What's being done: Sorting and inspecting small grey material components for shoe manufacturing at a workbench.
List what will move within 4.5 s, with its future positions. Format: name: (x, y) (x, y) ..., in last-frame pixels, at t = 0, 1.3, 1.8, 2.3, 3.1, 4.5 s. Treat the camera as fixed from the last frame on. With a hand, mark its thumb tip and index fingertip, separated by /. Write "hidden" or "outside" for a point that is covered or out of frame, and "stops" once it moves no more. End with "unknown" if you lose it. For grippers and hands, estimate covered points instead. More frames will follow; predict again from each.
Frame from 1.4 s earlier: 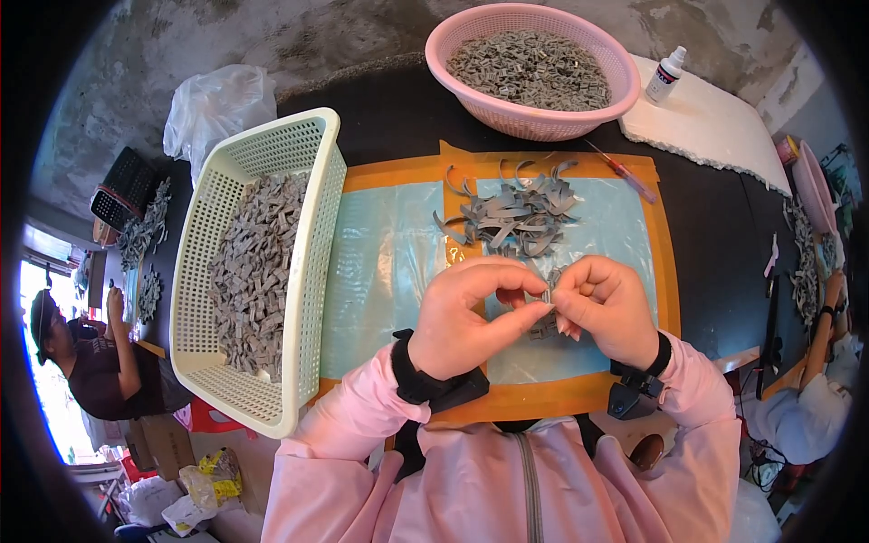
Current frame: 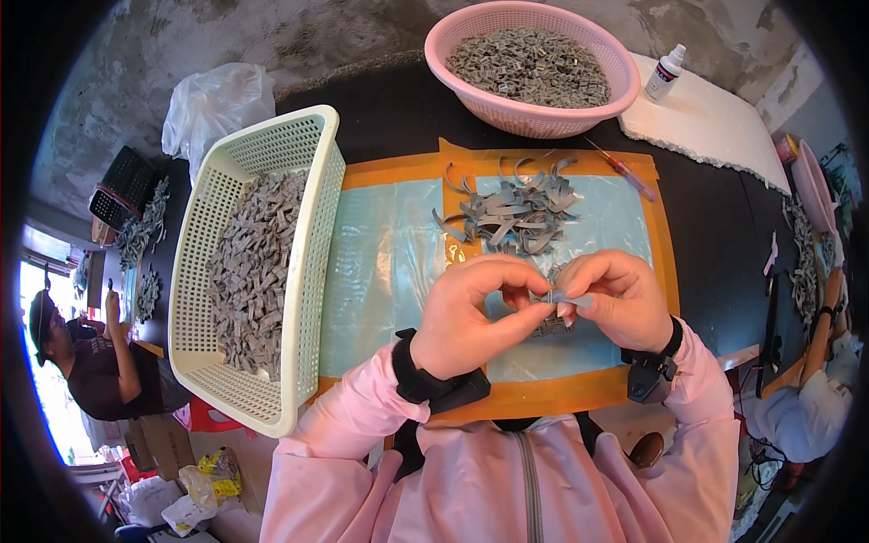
grey strip with small buckle: (559, 299) (558, 317) (558, 323) (544, 299) (550, 299) (560, 320)
left hand: (541, 311)/(540, 292) (542, 332)/(547, 311) (540, 337)/(545, 321) (540, 310)/(541, 289) (536, 306)/(536, 287) (547, 347)/(547, 328)
right hand: (582, 310)/(566, 287) (570, 318)/(569, 314) (564, 335)/(564, 324) (556, 304)/(556, 296) (570, 295)/(559, 296) (572, 318)/(566, 322)

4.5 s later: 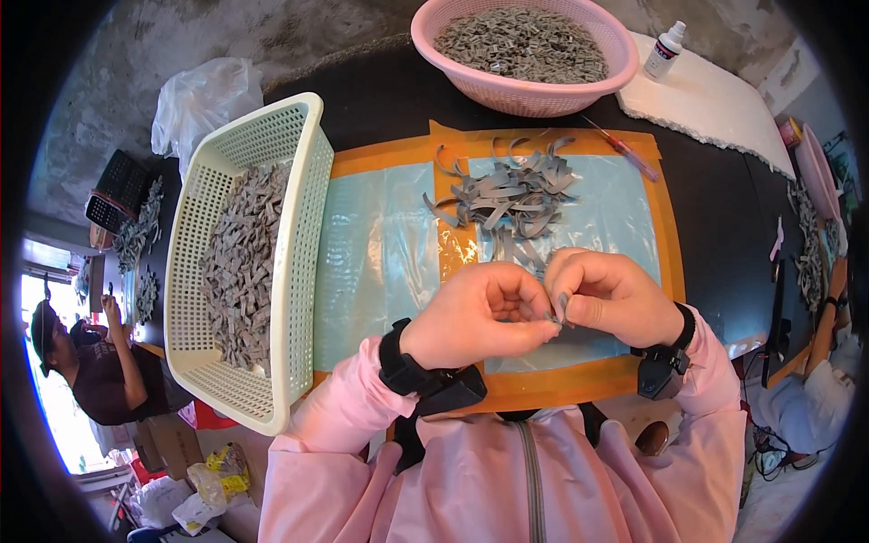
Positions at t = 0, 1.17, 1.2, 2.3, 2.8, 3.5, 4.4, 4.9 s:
grey strip with small buckle: (559, 310) (545, 285) (544, 286) (549, 285) (549, 292) (548, 300) (546, 289) (546, 279)
left hand: (546, 338)/(547, 317) (532, 284)/(536, 279) (532, 285)/(537, 280) (527, 280)/(541, 281) (532, 289)/(539, 287) (532, 295)/(539, 295) (530, 286)/(536, 287) (531, 279)/(533, 274)
right hand: (572, 308)/(565, 312) (555, 285)/(561, 281) (556, 285)/(562, 280) (562, 286)/(564, 277) (562, 291)/(561, 284) (559, 300)/(561, 293) (559, 295)/(560, 287) (558, 284)/(552, 272)

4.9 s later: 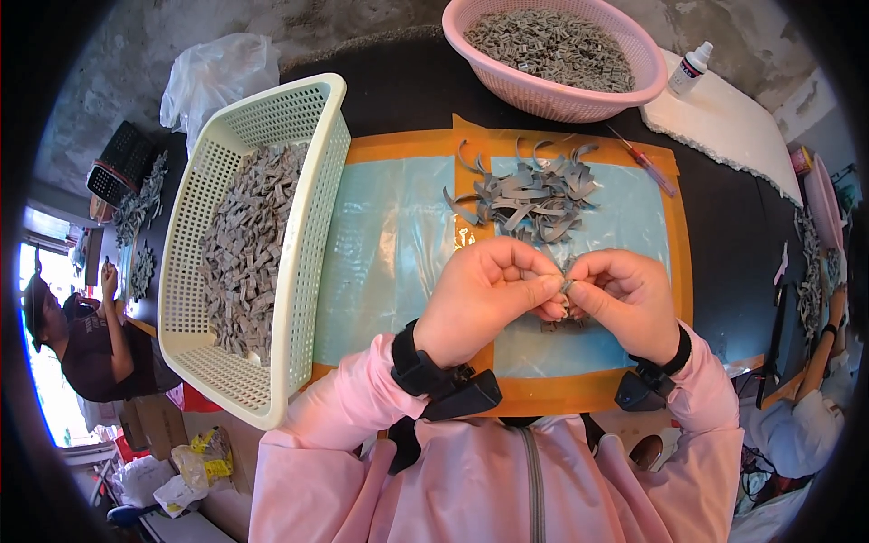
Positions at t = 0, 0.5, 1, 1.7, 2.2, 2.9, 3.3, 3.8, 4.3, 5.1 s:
grey strip with small buckle: (565, 285) (573, 283) (567, 286) (566, 288) (573, 280) (573, 286) (573, 286) (571, 285) (567, 267) hidden
left hand: (552, 284)/(553, 279) (549, 296)/(557, 283) (548, 295)/(552, 285) (547, 285)/(548, 285) (551, 280)/(555, 274) (550, 301)/(560, 284) (547, 300)/(556, 286) (551, 288)/(555, 283) (550, 260)/(553, 261) (525, 247)/(511, 267)
right hand: (577, 292)/(571, 279) (582, 292)/(575, 283) (575, 297)/(576, 284) (563, 299)/(571, 279) (575, 296)/(585, 277) (582, 294)/(583, 284) (581, 294)/(581, 286) (567, 299)/(572, 277) (577, 282)/(582, 262) (414, 514)/(440, 509)

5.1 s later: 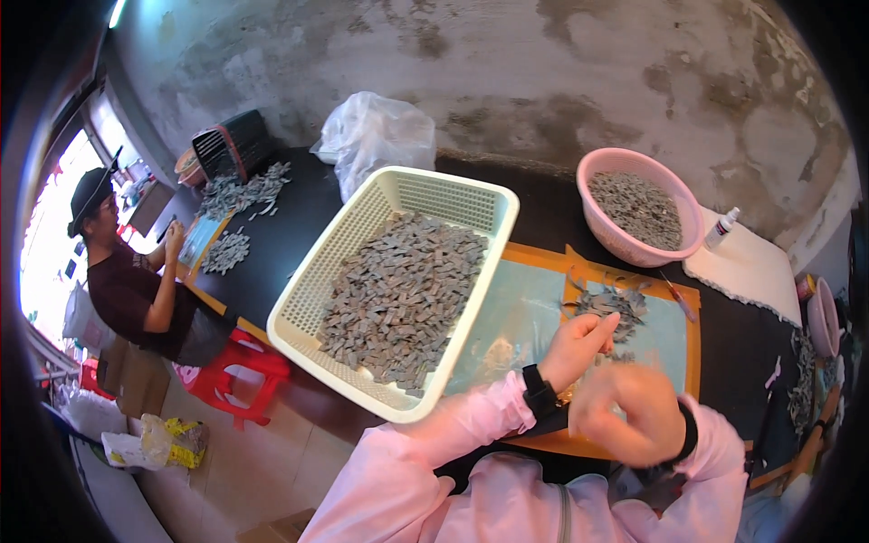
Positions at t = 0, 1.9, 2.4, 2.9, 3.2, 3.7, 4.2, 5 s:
left hand: (596, 338)/(585, 350) outside outside outside outside outside outside outside

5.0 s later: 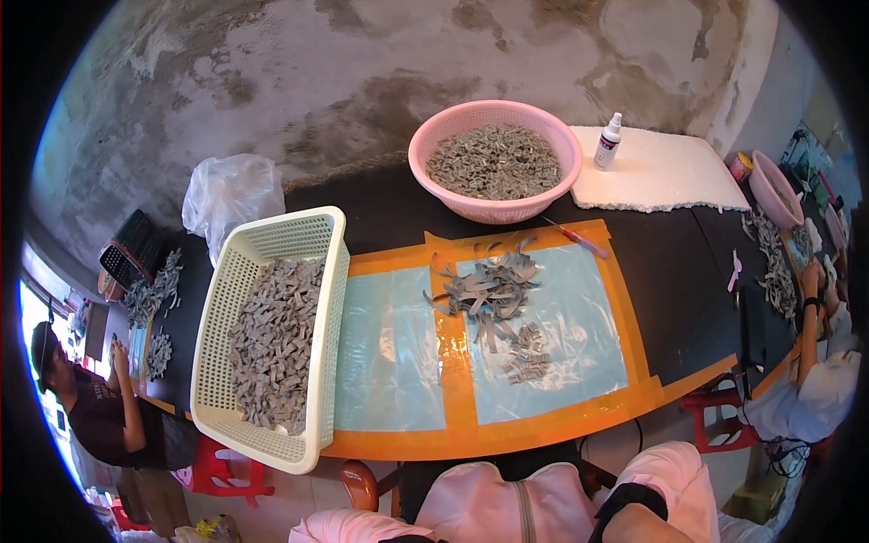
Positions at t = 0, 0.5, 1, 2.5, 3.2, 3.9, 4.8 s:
curved grey strip: hidden hidden hidden (501, 300) (484, 302) (477, 301) (475, 295)
left hand: outside outside (518, 337)/(514, 327) (493, 290)/(498, 294) (479, 293)/(490, 297) (474, 293)/(487, 297) (485, 294)/(493, 302)
right hand: outside (553, 464)/(550, 463) (516, 304)/(513, 294) (516, 303)/(513, 301) (511, 316)/(511, 315) (514, 321)/(515, 317) (509, 326)/(511, 321)

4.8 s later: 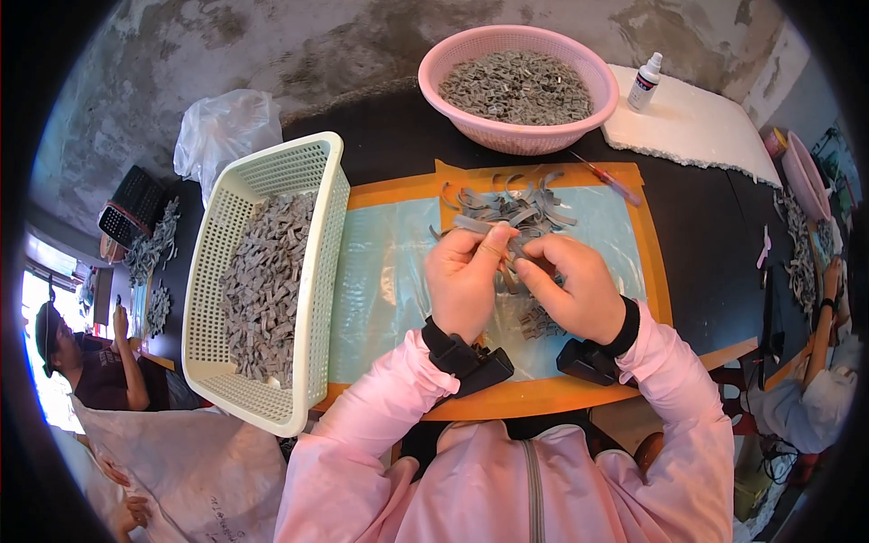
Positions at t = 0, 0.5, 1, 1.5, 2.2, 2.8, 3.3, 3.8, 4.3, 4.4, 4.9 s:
curved grey strip: (489, 231) (501, 239) (531, 251) (551, 294) (560, 244) (548, 234) (549, 240) (550, 241) (550, 255) (544, 251) (540, 261)
left hand: (500, 230)/(510, 240) (511, 237)/(524, 252) (462, 199)/(484, 220) (504, 232)/(512, 241) (521, 246)/(531, 248) (510, 242)/(523, 234) (519, 252)/(521, 243) (530, 268)/(525, 248) (517, 256)/(518, 239) (519, 258)/(523, 239) (529, 268)/(535, 251)
right hand: (527, 269)/(530, 263) (528, 275)/(534, 278) (548, 245)/(547, 240) (553, 315)/(547, 301) (541, 265)/(546, 245) (549, 242)/(540, 242) (542, 253)/(533, 255) (548, 249)/(546, 259) (569, 234)/(543, 258) (563, 242)/(543, 262) (554, 264)/(548, 276)

